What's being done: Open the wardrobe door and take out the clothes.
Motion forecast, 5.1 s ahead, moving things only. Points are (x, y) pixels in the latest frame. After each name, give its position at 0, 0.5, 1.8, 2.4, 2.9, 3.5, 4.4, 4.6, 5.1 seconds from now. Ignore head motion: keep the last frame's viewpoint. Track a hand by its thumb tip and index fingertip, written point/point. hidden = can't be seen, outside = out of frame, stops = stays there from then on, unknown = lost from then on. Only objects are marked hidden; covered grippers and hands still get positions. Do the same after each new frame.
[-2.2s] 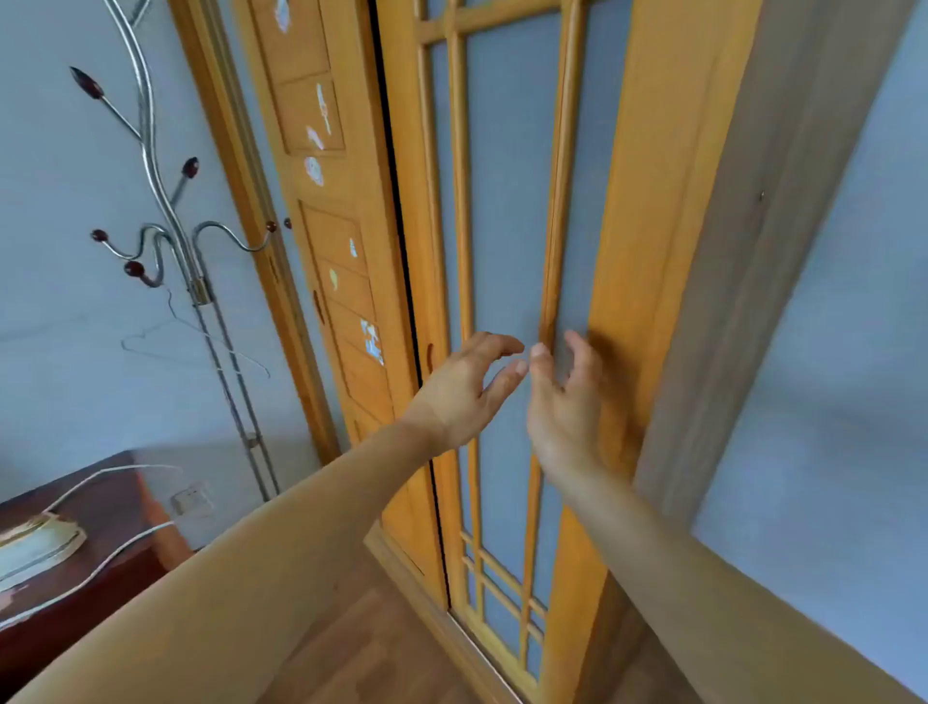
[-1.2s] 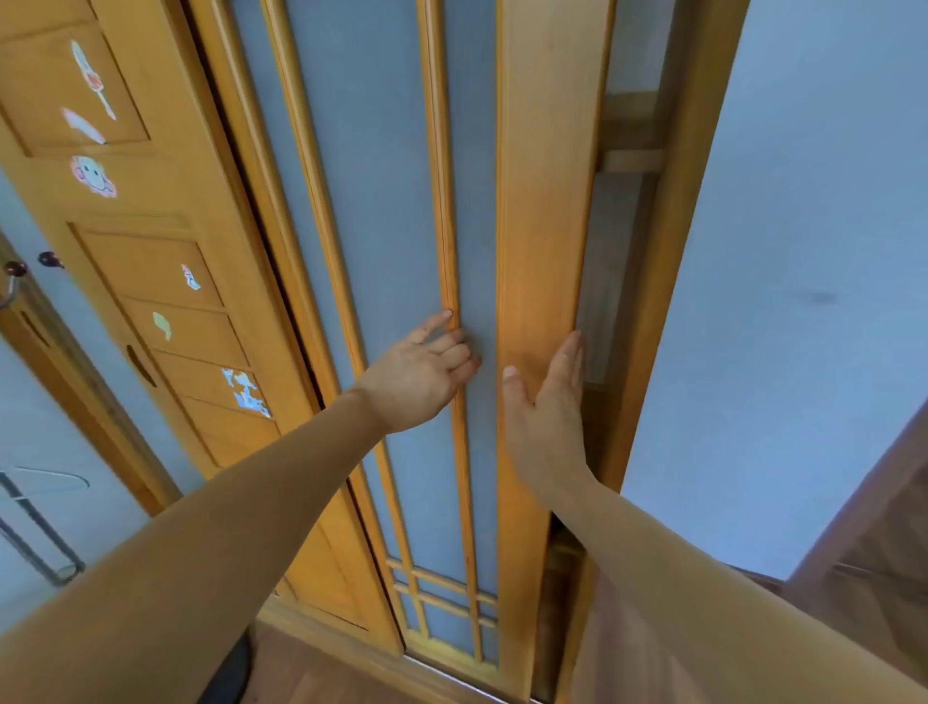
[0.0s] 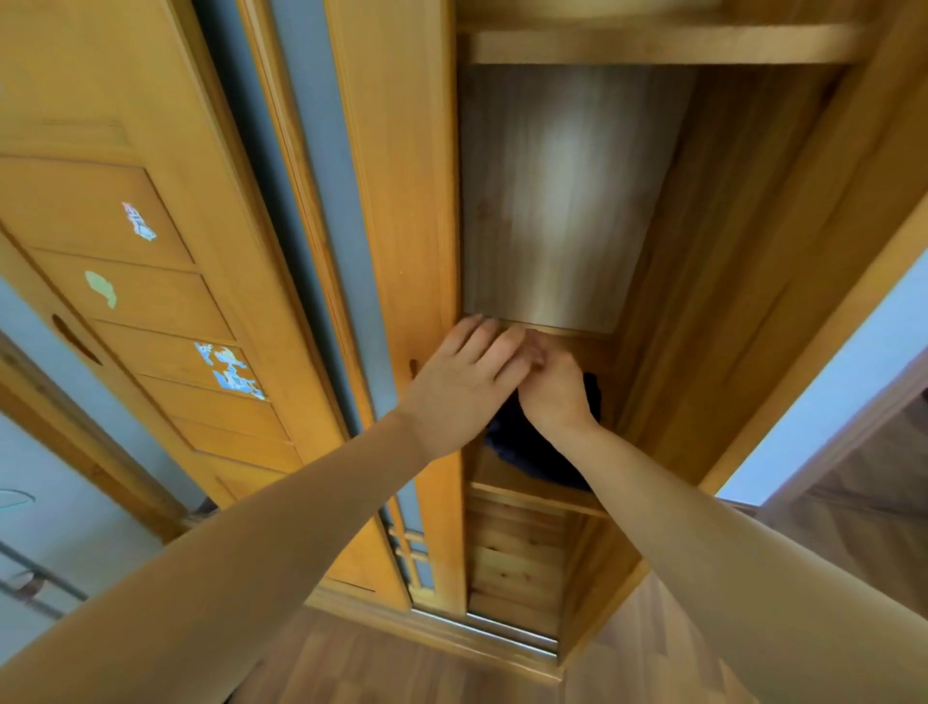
wooden sliding wardrobe door with frosted glass: (370, 290) (745, 425) (745, 425) (745, 425) (745, 425) (745, 425) (339, 210) (334, 204) (366, 219)
navy V-neck T-shirt: (531, 443) (531, 443) (520, 427) (524, 465) (877, 562) (881, 587) (632, 505) (616, 498) (631, 511)
left hand: (497, 368)/(516, 346) (495, 418)/(505, 390) (502, 365)/(514, 354) (520, 361)/(532, 359) (919, 418)/(897, 433) (888, 426)/(850, 433) (430, 288)/(402, 218) (409, 265)/(334, 201) (476, 253)/(372, 200)
right hand: (513, 348)/(515, 334) (553, 421)/(569, 418) (567, 350)/(563, 356) (610, 393)/(625, 402) outside outside (658, 369)/(618, 374) (645, 374)/(606, 382) (646, 364)/(606, 380)

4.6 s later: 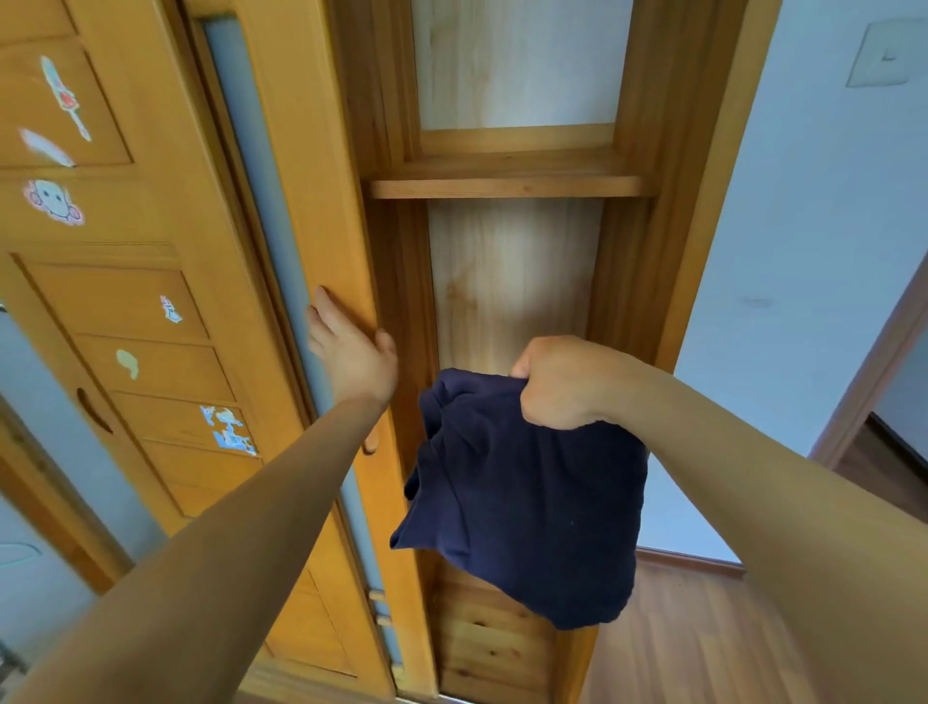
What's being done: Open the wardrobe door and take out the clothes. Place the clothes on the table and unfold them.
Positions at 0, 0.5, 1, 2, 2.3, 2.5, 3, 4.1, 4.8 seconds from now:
wooden sliding wardrobe door with frosted glass: (319, 290) (341, 300) (382, 305) (457, 302) (457, 302) (466, 318) (466, 318) hidden hidden
navy V-neck T-shirt: (526, 494) (535, 501) (602, 522) (735, 538) (719, 527) (729, 522) (888, 511) outside hidden
left hand: (376, 333)/(320, 288) (426, 321)/(348, 287) (531, 333)/(450, 290) (622, 335)/(551, 294) (611, 326)/(557, 291) (740, 371)/(723, 335) (897, 408)/(873, 396) unknown
right hand: (535, 397)/(516, 407) (534, 389)/(513, 405) (609, 412)/(586, 428) (732, 408)/(726, 431) (721, 405)/(694, 418) (751, 401)/(739, 421) outside unknown

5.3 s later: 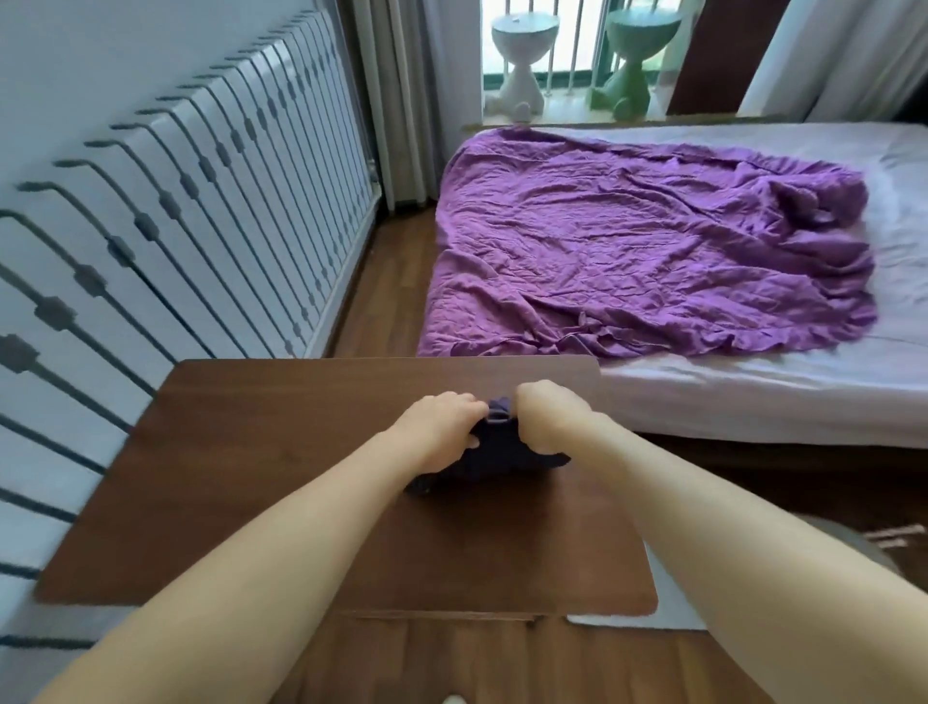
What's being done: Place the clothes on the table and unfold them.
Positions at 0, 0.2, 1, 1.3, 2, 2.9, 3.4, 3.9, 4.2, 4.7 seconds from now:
navy V-neck T-shirt: (490, 447) (489, 458) (494, 508) (495, 505) (520, 508) (429, 447) (421, 438) (443, 471) (445, 485) (441, 495)
left hand: (476, 434)/(479, 418) (472, 467)/(476, 456) (450, 477)/(427, 458) (509, 461)/(533, 449) (499, 466)/(501, 459) (378, 434)/(382, 404) (387, 421)/(398, 413) (363, 513)/(381, 534) (377, 483)/(396, 484) (394, 488)/(396, 469)
right hand: (535, 425)/(523, 415) (528, 470)/(519, 465) (470, 471)/(494, 456) (516, 432)/(523, 437) (532, 445)/(545, 440) (431, 414)/(454, 406) (454, 403)/(440, 392) (524, 495)/(525, 494) (512, 476)/(496, 470) (443, 522)/(456, 534)

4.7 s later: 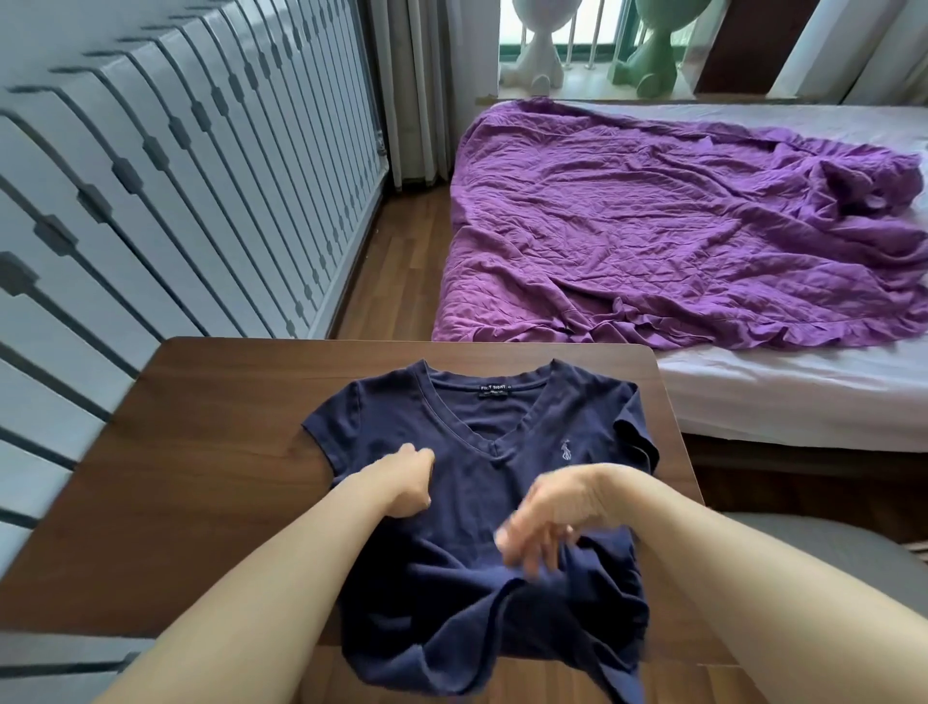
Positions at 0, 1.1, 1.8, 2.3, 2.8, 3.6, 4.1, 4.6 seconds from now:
navy V-neck T-shirt: (486, 508) (506, 475) (498, 497) (501, 509) (506, 514) (509, 512) (525, 526) (525, 526)
left hand: (424, 496)/(424, 472) (457, 427)/(439, 375) (448, 519)/(446, 490) (387, 618)/(402, 581) (387, 600)/(410, 570) (460, 579)/(452, 488) (510, 540)/(498, 475) (769, 504)/(763, 460)
right hand: (495, 546)/(513, 561) (578, 400)/(561, 365) (511, 507)/(510, 460) (536, 603)/(524, 530) (558, 598)/(543, 526) (548, 535)/(558, 500) (574, 523)/(581, 494) (881, 508)/(867, 461)

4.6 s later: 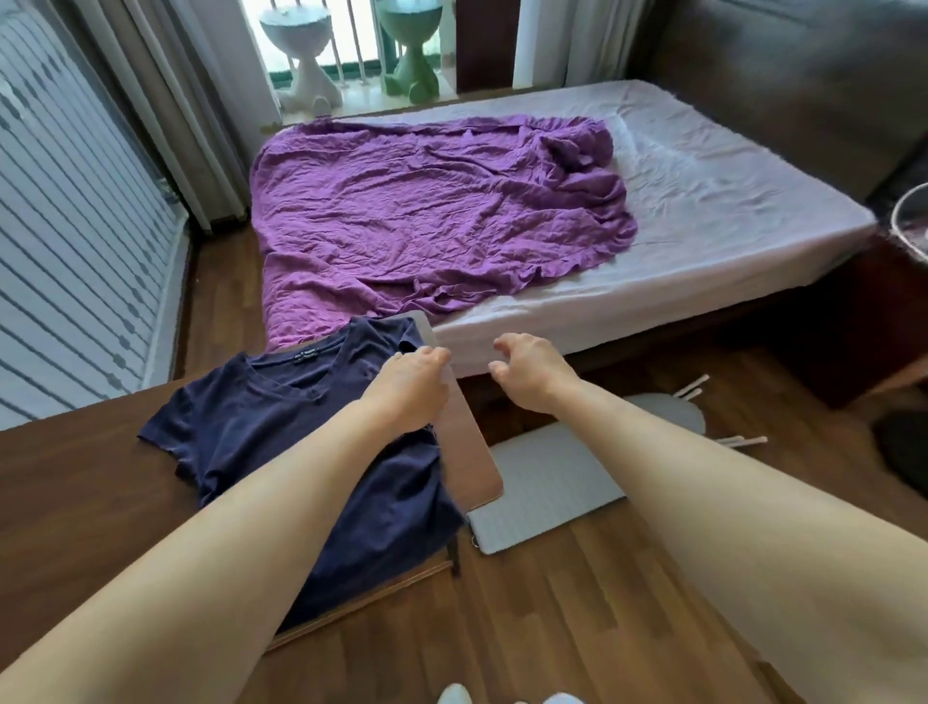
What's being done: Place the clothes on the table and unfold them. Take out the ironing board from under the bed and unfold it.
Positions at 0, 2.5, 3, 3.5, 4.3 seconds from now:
grey ironing board with white legs: (573, 469) hidden (582, 459) (577, 453) (577, 440)
left hand: (444, 380)/(446, 356) (585, 487)/(583, 464) (596, 495)/(593, 466) (562, 492)/(570, 464) (556, 475)/(566, 451)

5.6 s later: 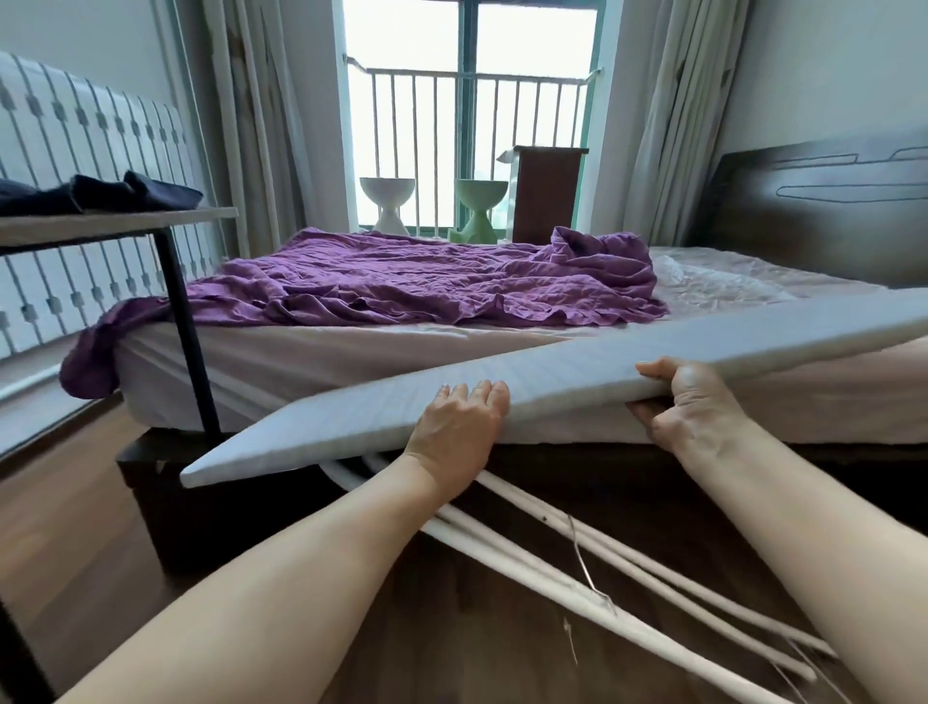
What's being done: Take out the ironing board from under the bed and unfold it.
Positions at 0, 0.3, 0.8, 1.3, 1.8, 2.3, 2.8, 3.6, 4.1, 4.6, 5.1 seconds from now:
grey ironing board with white legs: (551, 377) (569, 283) (569, 236) (558, 199) (554, 185) (556, 191) (572, 161) (601, 67) (616, 46) (579, 74) (627, 95)
left hand: (465, 416)/(494, 378) (484, 310)/(514, 279) (502, 275)/(529, 253) (529, 210)/(537, 218) (508, 216)/(529, 206) (445, 267)/(438, 236) (472, 220)/(453, 189) (525, 161)/(507, 86) (608, 136)/(624, 57) (613, 156)/(618, 113) (649, 173)/(668, 165)
right hand: (627, 370)/(639, 358) (665, 287)/(677, 270) (621, 216)/(623, 211) (553, 196)/(571, 192) (554, 185)/(566, 178) (563, 180)/(573, 174) (599, 144)/(603, 141) (630, 35)/(644, 32) (668, 15)/(676, 14) (651, 48)/(653, 56) (667, 64)/(670, 85)

